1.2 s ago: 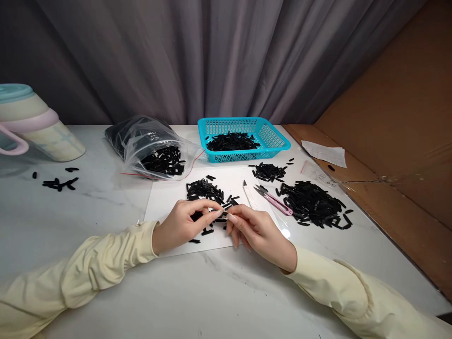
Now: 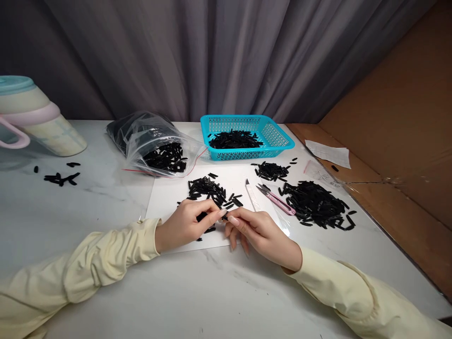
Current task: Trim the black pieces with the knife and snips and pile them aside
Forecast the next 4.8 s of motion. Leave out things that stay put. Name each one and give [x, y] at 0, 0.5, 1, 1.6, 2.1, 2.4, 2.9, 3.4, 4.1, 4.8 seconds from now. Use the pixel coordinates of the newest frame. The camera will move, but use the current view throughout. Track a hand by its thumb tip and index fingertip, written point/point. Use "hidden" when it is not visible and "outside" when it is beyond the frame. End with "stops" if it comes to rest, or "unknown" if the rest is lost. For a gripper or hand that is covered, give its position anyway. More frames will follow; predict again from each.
left hand: [221, 211]/[216, 224] [222, 211]/[218, 225] [221, 211]/[216, 226] [220, 211]/[216, 225] [221, 208]/[214, 222] [222, 206]/[213, 221] [221, 207]/[214, 222] [220, 207]/[214, 220] [219, 208]/[220, 218] [219, 208]/[223, 214]
right hand: [230, 217]/[227, 233] [236, 224]/[224, 225] [240, 223]/[226, 222] [233, 220]/[225, 227] [232, 224]/[221, 218] [235, 223]/[222, 218] [235, 220]/[224, 220] [233, 210]/[231, 222] [230, 213]/[230, 227] [232, 215]/[230, 225]

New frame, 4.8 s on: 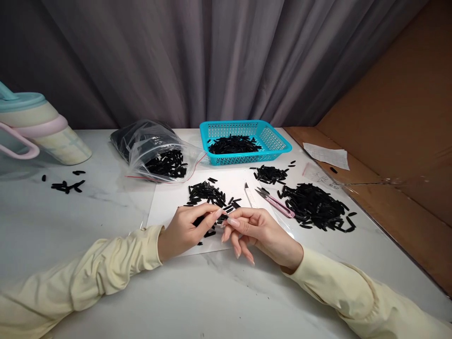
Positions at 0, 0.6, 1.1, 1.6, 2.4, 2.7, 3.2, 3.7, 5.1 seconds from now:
small black piece: [223, 218] [243, 131] hidden hidden hidden hidden hidden hidden hidden
small black piece: hidden hidden hidden [218, 204] [239, 220] [241, 225] [232, 222] stops
handful of black pieces: [198, 220] [193, 214] [189, 209] hidden hidden hidden hidden hidden hidden
left hand: [218, 212]/[223, 218] [208, 186]/[213, 194] [203, 182]/[202, 195] [209, 186]/[213, 196] [216, 197]/[218, 206] [221, 212]/[223, 218] [221, 227]/[233, 220] [220, 220]/[230, 221] [224, 226]/[229, 223]
right hand: [230, 218]/[229, 229] [243, 137]/[241, 138] [193, 204]/[195, 209] [219, 209]/[217, 206] [237, 227]/[238, 219] [237, 229]/[250, 227] [233, 227]/[235, 228] [237, 214]/[233, 228] [235, 216]/[237, 231]

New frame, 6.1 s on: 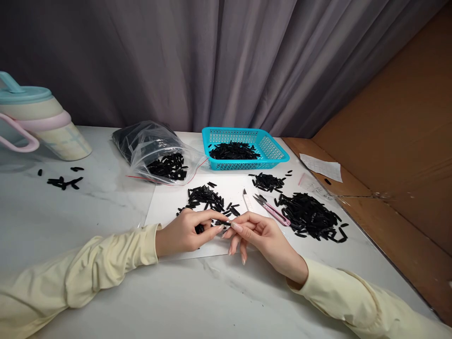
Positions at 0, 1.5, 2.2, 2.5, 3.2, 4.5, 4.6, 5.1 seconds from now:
small black piece: hidden hidden [227, 222] [225, 223] [227, 225] [230, 231] stops
handful of black pieces: hidden [190, 215] hidden hidden [198, 224] hidden hidden hidden
left hand: [219, 227]/[228, 222] [203, 184]/[202, 203] [218, 210]/[225, 213] [219, 225]/[228, 218] [218, 226]/[225, 222] [219, 233]/[230, 232] [219, 232]/[231, 231] [218, 233]/[233, 227]
right hand: [235, 225]/[232, 230] [202, 206]/[189, 218] [234, 223]/[230, 216] [232, 228]/[229, 220] [232, 230]/[230, 219] [233, 231]/[229, 232] [233, 230]/[230, 233] [235, 236]/[234, 230]

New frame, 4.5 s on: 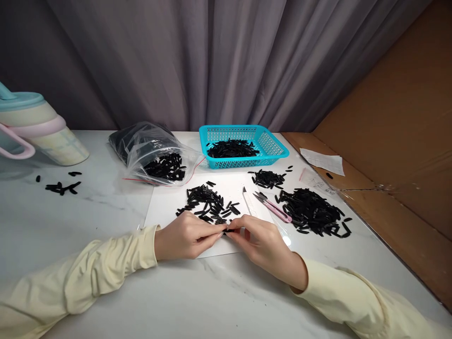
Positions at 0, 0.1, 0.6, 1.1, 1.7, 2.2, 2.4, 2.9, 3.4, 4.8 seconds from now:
small black piece: [230, 231] [230, 231] [229, 231] [228, 230] [230, 233] [230, 222] [228, 220] [229, 227] stops
left hand: [219, 233]/[230, 231] [218, 233]/[231, 230] [217, 233]/[232, 227] [214, 235]/[233, 227] [216, 233]/[231, 228] [215, 230]/[228, 222] [217, 225]/[224, 214] [221, 229]/[229, 227] stops
right hand: [233, 231]/[228, 232] [233, 230]/[230, 232] [234, 235]/[233, 230] [237, 235]/[232, 232] [240, 237]/[230, 237] [232, 221]/[226, 219] [233, 222]/[222, 214] [233, 231]/[233, 223] [235, 225]/[228, 231] [236, 224]/[226, 234]

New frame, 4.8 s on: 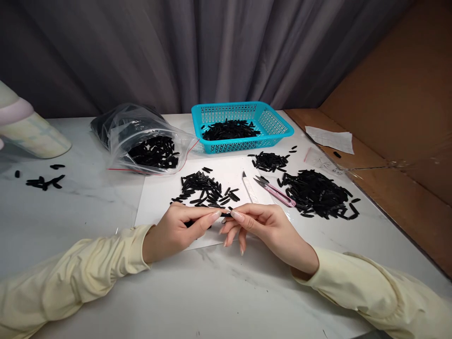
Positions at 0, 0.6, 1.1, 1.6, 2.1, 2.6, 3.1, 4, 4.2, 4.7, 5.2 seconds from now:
small black piece: [226, 215] [225, 215] [226, 213] [225, 213] [277, 179] hidden hidden hidden hidden hidden hidden
small black piece: hidden hidden hidden hidden hidden hidden hidden [204, 202] [207, 219] [213, 218] [212, 220]
handful of black pieces: [189, 223] [190, 222] [190, 226] [190, 226] [188, 213] [179, 207] [179, 206] hidden hidden hidden hidden
left hand: [213, 217]/[227, 215] [214, 215]/[222, 219] [215, 217]/[229, 210] [214, 219]/[230, 207] [211, 204]/[223, 201] [198, 177]/[216, 200] [194, 174]/[191, 193] [199, 176]/[203, 186] [201, 203]/[212, 191] [207, 224]/[216, 214] [204, 224]/[219, 213]
right hand: [234, 213]/[224, 224] [233, 213]/[224, 224] [234, 214]/[225, 218] [234, 215]/[224, 213] [288, 180]/[280, 181] unknown

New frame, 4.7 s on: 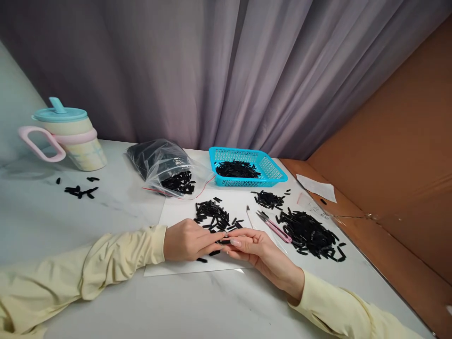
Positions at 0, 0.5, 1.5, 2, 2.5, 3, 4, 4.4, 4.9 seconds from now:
small black piece: [225, 242] [224, 243] [229, 241] [235, 247] [233, 244] [231, 237] stops
left hand: [220, 246]/[225, 240] [217, 246]/[229, 239] [222, 241]/[224, 233] [226, 251]/[233, 244] [223, 248]/[234, 247] [221, 239]/[228, 239] stops
right hand: [233, 240]/[227, 236] [232, 248]/[230, 235] [234, 243]/[227, 242] [238, 243]/[244, 250] [237, 249]/[239, 250] [239, 234]/[236, 244] [238, 236]/[231, 255] stops

